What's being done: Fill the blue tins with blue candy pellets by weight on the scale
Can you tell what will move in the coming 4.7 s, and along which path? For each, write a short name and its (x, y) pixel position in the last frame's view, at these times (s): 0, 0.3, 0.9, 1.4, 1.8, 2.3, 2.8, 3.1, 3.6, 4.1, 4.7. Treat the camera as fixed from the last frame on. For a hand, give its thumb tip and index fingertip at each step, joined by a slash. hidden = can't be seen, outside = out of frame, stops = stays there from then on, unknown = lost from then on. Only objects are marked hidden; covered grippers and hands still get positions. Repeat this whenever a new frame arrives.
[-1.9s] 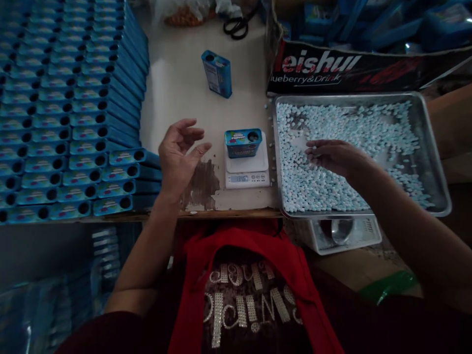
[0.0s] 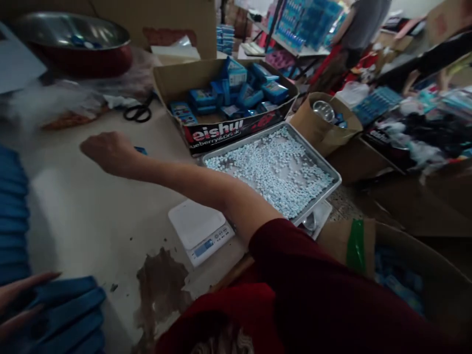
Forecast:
blue candy tin: (140, 151) (147, 161) (165, 185) (186, 213) (196, 215) stops
handful of blue candy pellets: hidden hidden hidden hidden (252, 193) (265, 191) (245, 183) (222, 194) (207, 201) hidden hidden

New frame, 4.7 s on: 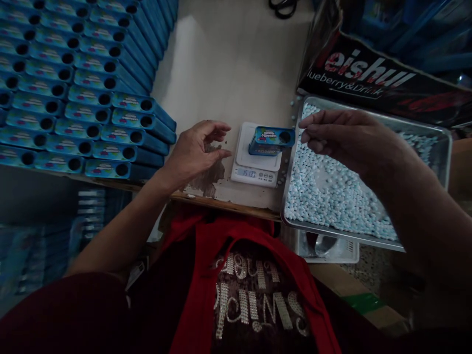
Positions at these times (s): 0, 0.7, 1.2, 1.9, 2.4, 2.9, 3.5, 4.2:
blue candy tin: (271, 141) (271, 141) (271, 141) (271, 141) (271, 139) (162, 76) (156, 86) (150, 95)
left hand: (238, 151)/(230, 131) (247, 151)/(244, 126) (243, 149)/(240, 124) (253, 152)/(250, 119) (270, 155)/(272, 123) (163, 79)/(172, 60) (186, 139)/(197, 112) (222, 182)/(225, 153)
right hand: (297, 131)/(302, 126) (294, 130)/(281, 133) (303, 125)/(299, 123) (308, 127)/(319, 134) (278, 125)/(290, 131) (323, 155)/(319, 156) (300, 188)/(304, 179) (285, 209)/(289, 194)

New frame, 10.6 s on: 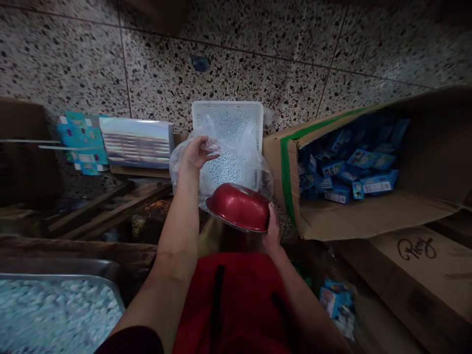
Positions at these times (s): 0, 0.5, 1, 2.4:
red metal bowl: (238, 207) (223, 172) (222, 167) (216, 162)
clear plastic bag of pellets: (223, 167) (222, 151) hidden (213, 135)
left hand: (209, 139)/(208, 142) (188, 128)/(192, 129) unknown
right hand: (256, 221)/(266, 204) (239, 190)/(250, 172) (244, 177)/(241, 168) (208, 168)/(210, 166)

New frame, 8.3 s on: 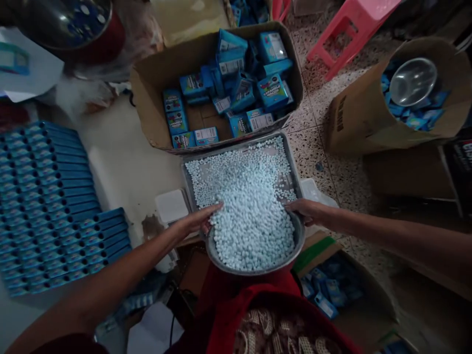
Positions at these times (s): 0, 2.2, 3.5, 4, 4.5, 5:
red metal bowl: (254, 234) (309, 197) (289, 197) (298, 200) (326, 209) (252, 152)
right hand: (278, 209)/(291, 213) (320, 209)/(324, 203) (304, 203)/(303, 205) unknown

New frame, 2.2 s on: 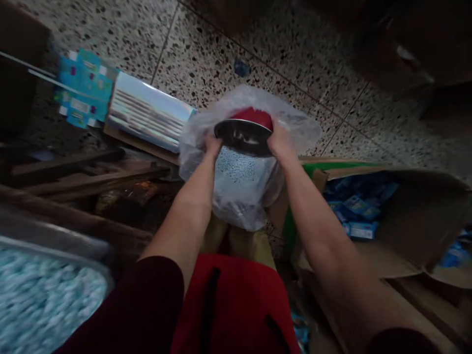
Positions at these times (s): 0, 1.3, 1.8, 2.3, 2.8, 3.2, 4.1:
red metal bowl: (246, 132) (236, 150) (203, 169) hidden hidden hidden hidden
right hand: (270, 136)/(273, 120) (258, 140)/(262, 143) unknown

